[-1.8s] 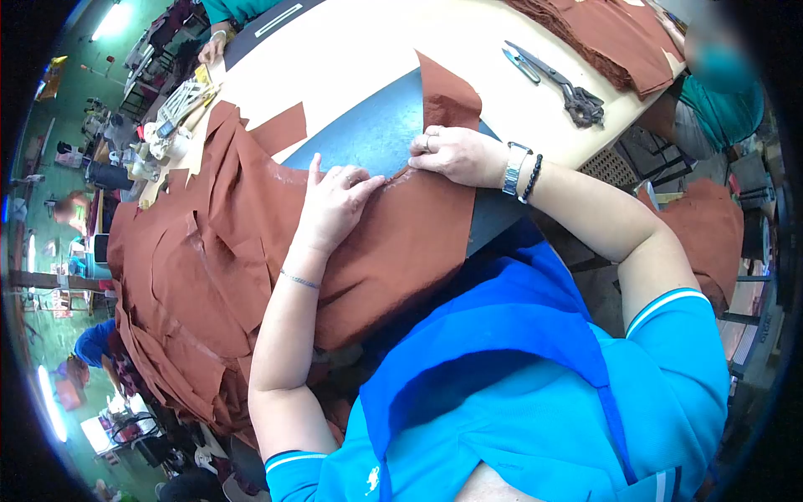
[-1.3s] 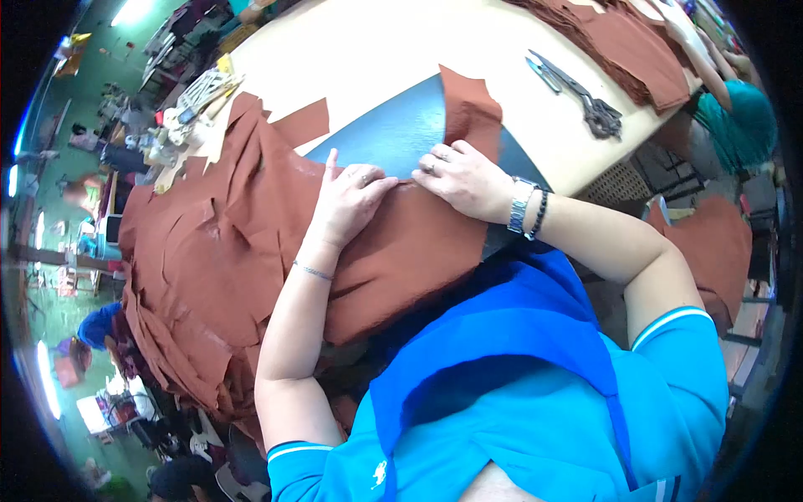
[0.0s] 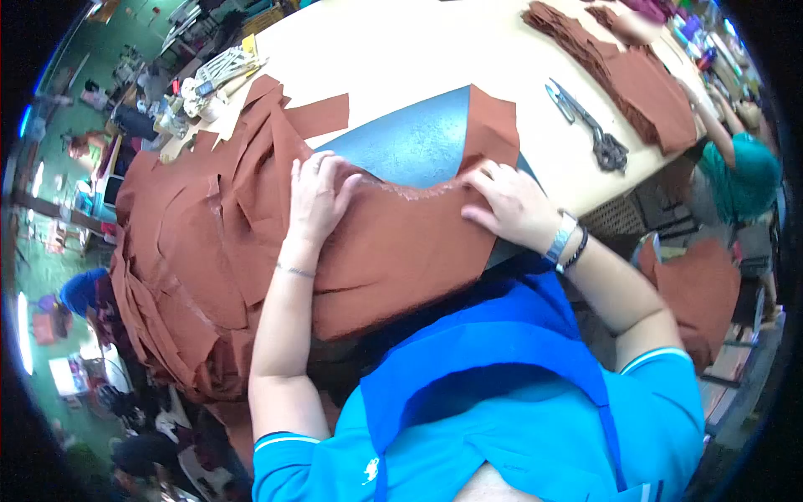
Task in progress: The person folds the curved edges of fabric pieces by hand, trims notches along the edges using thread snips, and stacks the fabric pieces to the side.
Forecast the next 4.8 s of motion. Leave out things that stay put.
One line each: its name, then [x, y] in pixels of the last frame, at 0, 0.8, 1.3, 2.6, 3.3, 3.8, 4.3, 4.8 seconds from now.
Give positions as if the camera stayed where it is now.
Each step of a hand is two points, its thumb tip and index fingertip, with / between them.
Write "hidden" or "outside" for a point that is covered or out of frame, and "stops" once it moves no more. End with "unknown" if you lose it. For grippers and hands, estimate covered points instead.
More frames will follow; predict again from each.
rust-brown fabric piece: [389, 245] [445, 230] [456, 218] [435, 243] [416, 258] [402, 257] [399, 258] [420, 244]
left hand: [356, 178]/[342, 165] [419, 292]/[393, 247] [418, 177]/[418, 163] [395, 215]/[397, 207] [369, 229]/[375, 223] [347, 234]/[353, 230] [345, 240]/[346, 226] [378, 290]/[351, 274]
right hand: [473, 207]/[473, 187] [472, 179]/[469, 154] [454, 150]/[443, 125] [437, 233]/[415, 176] [416, 257]/[393, 211] [414, 272]/[383, 218] [414, 260]/[397, 202] [406, 262]/[394, 203]

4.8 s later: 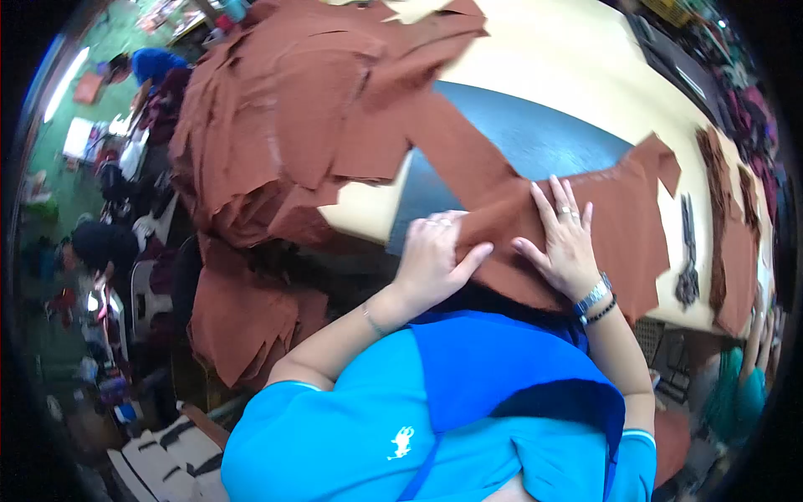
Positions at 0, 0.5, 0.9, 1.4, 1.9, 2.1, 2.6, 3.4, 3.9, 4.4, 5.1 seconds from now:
rust-brown fabric piece: [540, 238] [279, 215] [148, 355] [242, 326] [246, 308] stops
rust-brown fabric piece: [383, 63] [383, 63] [383, 63] [383, 63] [383, 63] [405, 60] [556, 162] [534, 185] [567, 215] [589, 161] [590, 148]
left hand: [484, 249]/[470, 217] [120, 262]/[126, 237] [53, 354]/[51, 349] [243, 261]/[238, 260] [355, 129]/[327, 99] [389, 101]/[387, 97] [550, 288]/[567, 264] [582, 119]/[567, 109] [584, 254]/[598, 198] [481, 143]/[475, 92] [477, 94]/[469, 96]
right hand: [515, 243]/[540, 189] [568, 175]/[569, 156] [566, 178]/[565, 159] [565, 182]/[566, 163] [566, 181]/[567, 165] [568, 179]/[567, 166] [574, 178]/[600, 139] [581, 177]/[605, 144] [619, 170]/[626, 155] [697, 225]/[698, 220] [687, 260]/[687, 255]

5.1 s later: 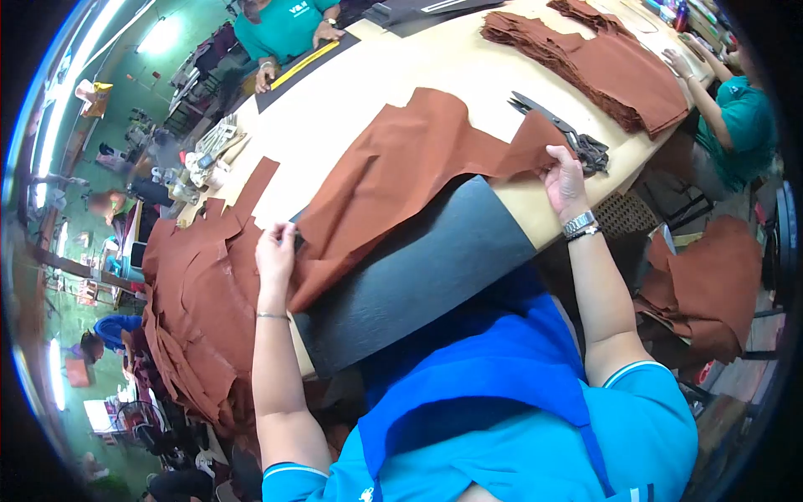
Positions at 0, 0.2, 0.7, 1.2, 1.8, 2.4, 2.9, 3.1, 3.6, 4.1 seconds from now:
rust-brown fabric piece: [395, 169] [385, 177] [380, 191] [380, 201] [373, 196] [359, 175] [324, 195] [338, 179] stops
black thread snips: [519, 107] [519, 107] [519, 107] [519, 107] [519, 107] [519, 107] [519, 107] [518, 108] [503, 95] [367, 246]
left hand: [291, 226]/[290, 229] [274, 238]/[267, 234] [371, 326]/[346, 321] [343, 305]/[321, 280] [344, 282]/[307, 247] [295, 265]/[272, 258] [284, 301]/[280, 299] [304, 281]/[295, 267] [328, 265]/[331, 248] [321, 262]/[331, 251]
right hand: [550, 145]/[548, 141] [546, 144]/[543, 139] [543, 143]/[541, 138] [543, 143]/[541, 138] [551, 135]/[544, 135] [546, 118]/[547, 111] [528, 121]/[527, 113] [525, 125]/[528, 118] [500, 101]/[497, 100] [356, 234]/[357, 259]

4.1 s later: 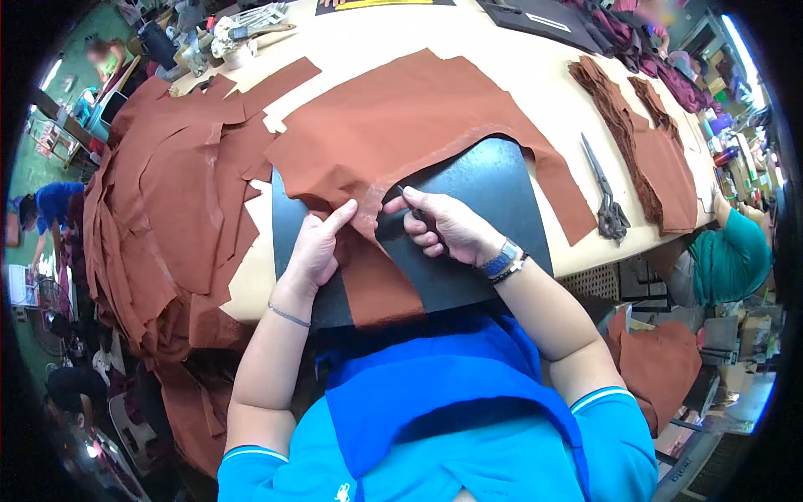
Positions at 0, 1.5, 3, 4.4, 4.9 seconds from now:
rust-brown fabric piece: [401, 113] [419, 108] [394, 120] [375, 108] [337, 156]
black thread snips: [412, 205] [412, 214] [488, 174] [581, 156] [581, 156]
left hand: [350, 200]/[361, 192] [352, 211]/[347, 186] [434, 164]/[432, 160] [378, 199]/[371, 143] [367, 215]/[329, 157]
right hand: [408, 187]/[389, 213] [400, 199]/[400, 227] [489, 158]/[470, 171] [546, 140]/[554, 125] [502, 205]/[501, 178]

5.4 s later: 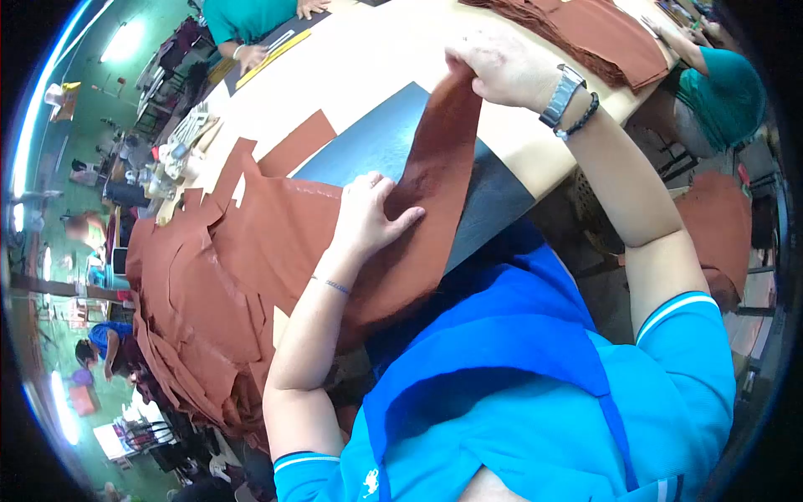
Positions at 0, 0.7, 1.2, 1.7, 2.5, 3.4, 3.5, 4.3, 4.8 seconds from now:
rust-brown fabric piece: [320, 245] [380, 249] [379, 254] [373, 254] [362, 255] [396, 222] [399, 227] [410, 238] [406, 253]
left hand: [421, 214]/[392, 197] [380, 196]/[385, 193] [370, 205]/[384, 196] [353, 201]/[365, 194] [343, 195]/[350, 190] [415, 284]/[376, 238] [447, 308]/[412, 256] [357, 215]/[358, 203] [355, 221]/[354, 212]
right hand: [472, 76]/[454, 58] [424, 172]/[415, 171] [435, 187]/[427, 183] [413, 204]/[405, 194] [394, 195]/[369, 191] [411, 166]/[407, 143] [423, 168]/[416, 149] [394, 207]/[372, 171] [376, 232]/[363, 196]

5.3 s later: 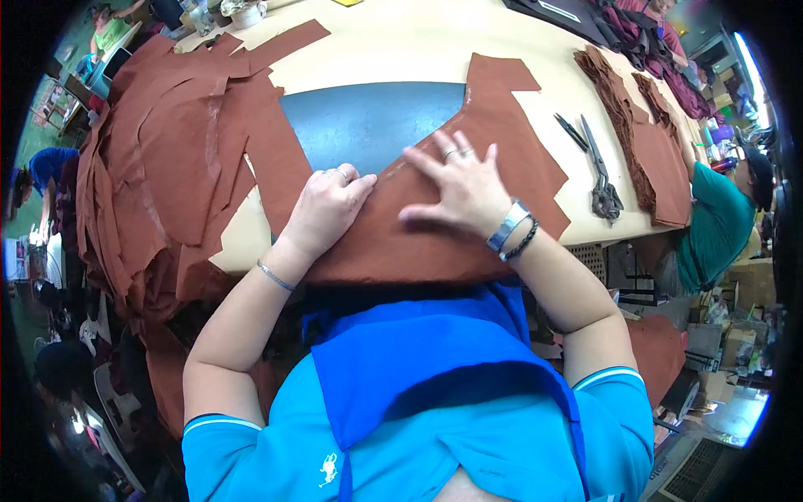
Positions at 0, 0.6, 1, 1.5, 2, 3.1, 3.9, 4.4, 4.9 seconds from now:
rust-brown fabric piece: [408, 220] [404, 222] [394, 222] [391, 224] [386, 218] [279, 268] [87, 421] [145, 407] [145, 407]
left hand: [367, 189]/[370, 183] [338, 196]/[340, 194] [325, 199]/[334, 195] [299, 196]/[310, 193] [293, 188]/[303, 188] [186, 260]/[190, 236] [66, 396]/[67, 394] [121, 341]/[114, 341] [121, 174]/[97, 176]
right hand: [403, 220]/[414, 151] [376, 239]/[375, 177] [361, 256]/[354, 187] [359, 260]/[348, 191] [354, 262]/[336, 189] [368, 191]/[369, 135] [406, 158]/[406, 109] [406, 161]/[409, 113] [409, 159]/[410, 118]

